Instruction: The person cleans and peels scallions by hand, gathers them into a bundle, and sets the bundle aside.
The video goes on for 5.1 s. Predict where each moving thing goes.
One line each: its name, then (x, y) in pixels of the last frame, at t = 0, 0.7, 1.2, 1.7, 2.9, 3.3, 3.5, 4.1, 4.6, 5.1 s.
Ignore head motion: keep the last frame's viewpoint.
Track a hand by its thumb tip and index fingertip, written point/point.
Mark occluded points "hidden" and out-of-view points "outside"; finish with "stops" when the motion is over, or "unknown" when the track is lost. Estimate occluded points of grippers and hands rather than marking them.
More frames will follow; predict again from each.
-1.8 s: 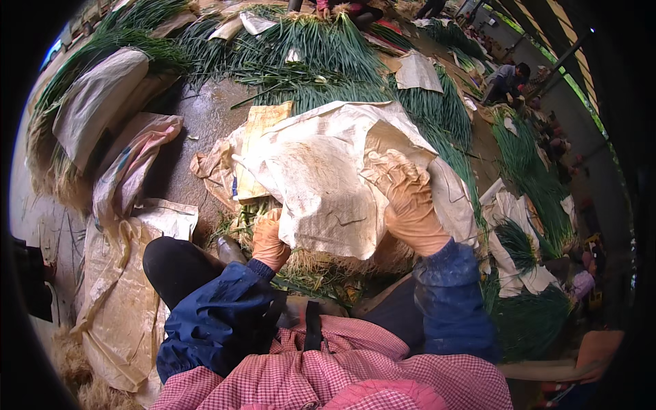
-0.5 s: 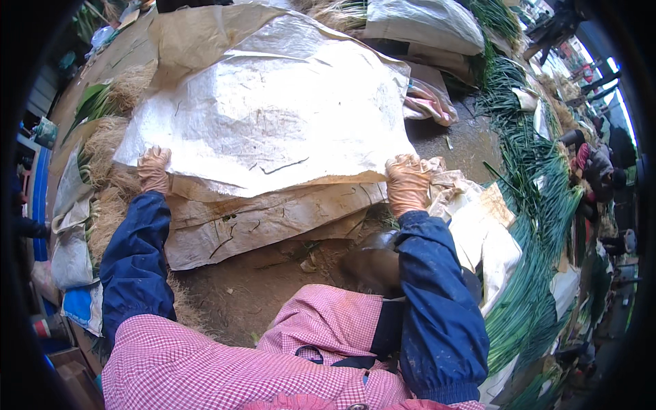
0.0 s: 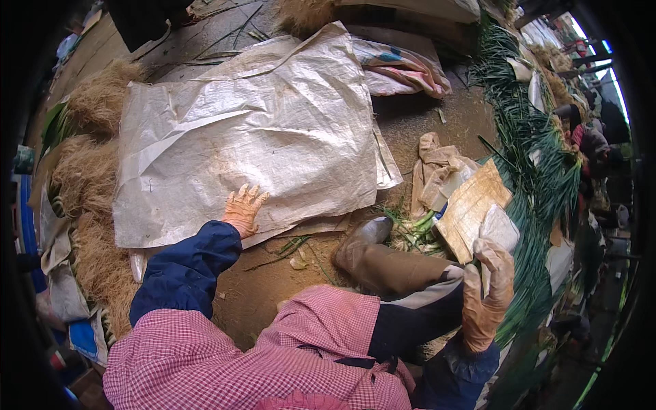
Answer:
large white woven sack: (246, 143) (406, 259) stops
stained cream sack: (498, 228) (498, 228) (480, 253) (482, 250) (485, 262) stops
bundle of peeled scallions: hidden hidden hidden hidden (473, 322) (472, 331) (472, 336) (475, 348) (470, 338) (468, 341)
left hand: (255, 224)/(263, 194) (477, 299)/(495, 282) (465, 295)/(462, 294) (457, 271)/(467, 260) (436, 342)/(431, 341) (443, 349)/(441, 349) (441, 358)/(440, 358) (448, 369)/(448, 371) (439, 364)/(438, 361) (439, 363)/(437, 361)
right hand: (472, 269)/(481, 249) (462, 338)/(468, 340) (441, 346)/(462, 360) (479, 340)/(475, 342) (452, 333)/(447, 329) (455, 372)/(453, 367) (460, 359)/(457, 355) outside (465, 369)/(462, 365) (466, 402)/(467, 395)

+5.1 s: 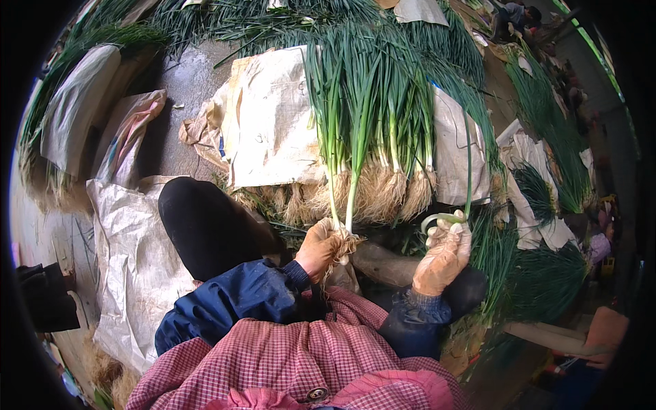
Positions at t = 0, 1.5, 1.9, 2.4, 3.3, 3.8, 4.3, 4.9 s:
bundle of peeled scallions: (343, 179) (351, 175) (359, 177) (322, 164) (286, 154) (276, 157) (264, 161) (294, 170)
handful of unpeeled scallions: hidden hidden hidden hidden (367, 121) (364, 126) (350, 133) (349, 148)
left hand: (344, 232)/(346, 230) (358, 226)/(364, 225) (359, 227)/(366, 228) (328, 211)/(333, 218) (312, 195)/(312, 196) (313, 201)/(308, 200) (303, 203)/(307, 200) (323, 222)/(324, 217)
right hand: (444, 219)/(437, 210) (380, 204)/(375, 202) (394, 220)/(386, 215) (348, 170)/(346, 179) (369, 157)/(372, 159) (368, 165)/(368, 161) (355, 173)/(350, 172) (343, 193)/(344, 192)

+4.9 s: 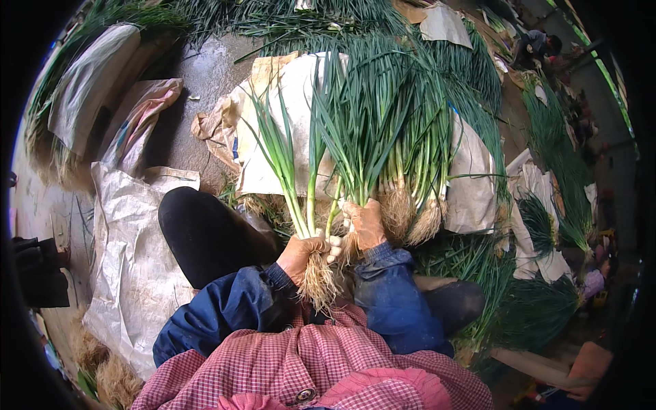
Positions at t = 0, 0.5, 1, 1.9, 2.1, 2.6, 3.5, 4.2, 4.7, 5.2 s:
bundle of peeled scallions: (302, 184) (290, 177) (302, 181) (294, 184) (305, 189) (312, 188) (304, 196) (308, 192) (308, 175) (294, 172)
handful of unpeeled scallions: (359, 164) (404, 189) (380, 189) (361, 145) hidden hidden hidden hidden hidden hidden
left hand: (328, 241)/(330, 236) (317, 229)/(323, 229) (324, 227)/(342, 226) (327, 235)/(323, 228) (334, 240)/(332, 230) (324, 241)/(335, 232) (307, 240)/(315, 242) (318, 240)/(327, 238) (328, 220)/(334, 226) (333, 239)/(337, 231)
right hand: (349, 209)/(349, 208) (387, 239)/(382, 230) (370, 243)/(363, 230) (347, 198)/(360, 197) (333, 217)/(333, 221) (419, 232)/(409, 226) (353, 216)/(348, 211) (355, 225)/(347, 226) (490, 276)/(497, 270) (347, 218)/(349, 203)

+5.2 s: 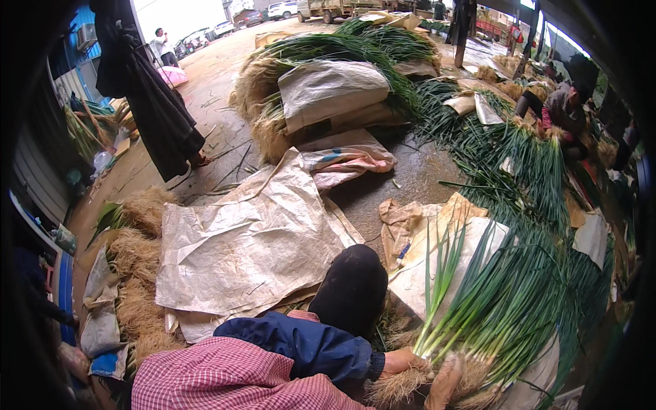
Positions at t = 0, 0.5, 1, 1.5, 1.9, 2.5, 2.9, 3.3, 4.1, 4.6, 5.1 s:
bundle of peeled scallions: (446, 307) (441, 308) (440, 335) (448, 337) (446, 342) (448, 333) (443, 326) (445, 334) (438, 329) (438, 322) (443, 317)
left hand: (430, 366)/(435, 364) (434, 355)/(439, 357) (428, 371)/(431, 367) (427, 371)/(437, 378) (430, 379)/(437, 372) (426, 376)/(430, 370) (419, 359)/(425, 359) (417, 367)/(428, 369) (413, 374)/(420, 377) (407, 361)/(417, 365) (426, 359)/(432, 362)
right hand: (444, 361)/(452, 353) (495, 369)/(493, 366) (465, 357)/(462, 354) (466, 356)/(465, 346) (476, 358)/(478, 358) (476, 379)/(474, 378) (478, 397)/(475, 393) (457, 377)/(455, 372) (445, 358)/(434, 351) (484, 334)/(496, 325) (437, 371)/(442, 365)

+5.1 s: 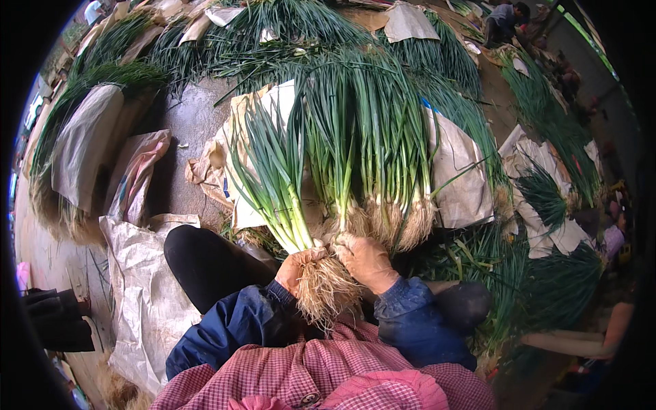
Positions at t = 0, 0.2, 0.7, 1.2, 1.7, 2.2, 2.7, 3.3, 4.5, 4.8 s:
bundle of peeled scallions: (287, 210) (288, 213) (295, 220) (295, 216) (296, 219) (290, 210) (284, 223) (298, 225) (287, 230) (290, 221)
left hand: (315, 254)/(325, 249) (316, 252)/(327, 250) (311, 264)/(317, 259) (322, 267)/(329, 267) (325, 270)/(324, 266) (314, 257)/(324, 257) (314, 275)/(331, 270) (298, 275)/(312, 267) (306, 276)/(320, 261) (322, 266)/(330, 260)
right hand: (341, 249)/(341, 239) (346, 267)/(340, 263) (370, 225)/(365, 222) (351, 213)/(354, 206) (347, 216)/(348, 215) (402, 243)/(391, 243) (331, 231)/(328, 232) (340, 214)/(330, 220) (387, 212)/(395, 197) (336, 234)/(337, 238)

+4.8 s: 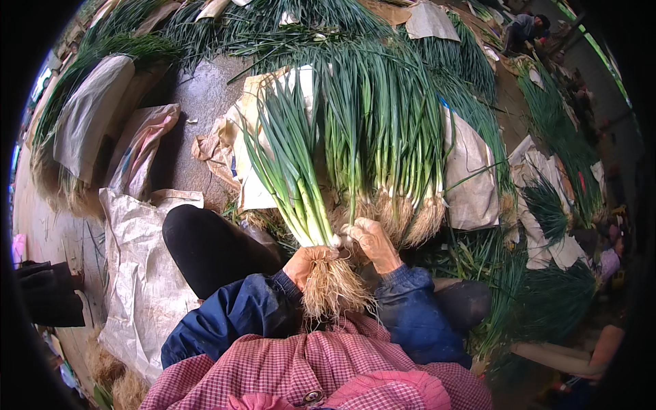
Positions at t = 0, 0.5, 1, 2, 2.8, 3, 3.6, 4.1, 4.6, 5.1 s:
bundle of peeled scallions: (305, 205) (309, 206) (310, 210) (296, 206) (294, 206) (304, 210) (308, 207) (314, 214) (305, 218) (314, 212)
left hand: (333, 254)/(342, 249) (329, 256)/(338, 252) (335, 259)/(342, 258) (328, 255)/(336, 247) (316, 251)/(331, 247) (315, 261)/(327, 255) (323, 250)/(332, 246) (326, 258)/(335, 255) (315, 266)/(322, 260) (314, 256)/(328, 250)
right hand: (349, 223)/(350, 227) (351, 216)/(348, 212) (373, 256)/(367, 264) (365, 191)/(372, 190) (378, 231)/(373, 226) (365, 217)/(358, 225) (360, 239)/(354, 237) (384, 255)/(375, 264) (350, 205)/(324, 202) (362, 216)/(346, 211)

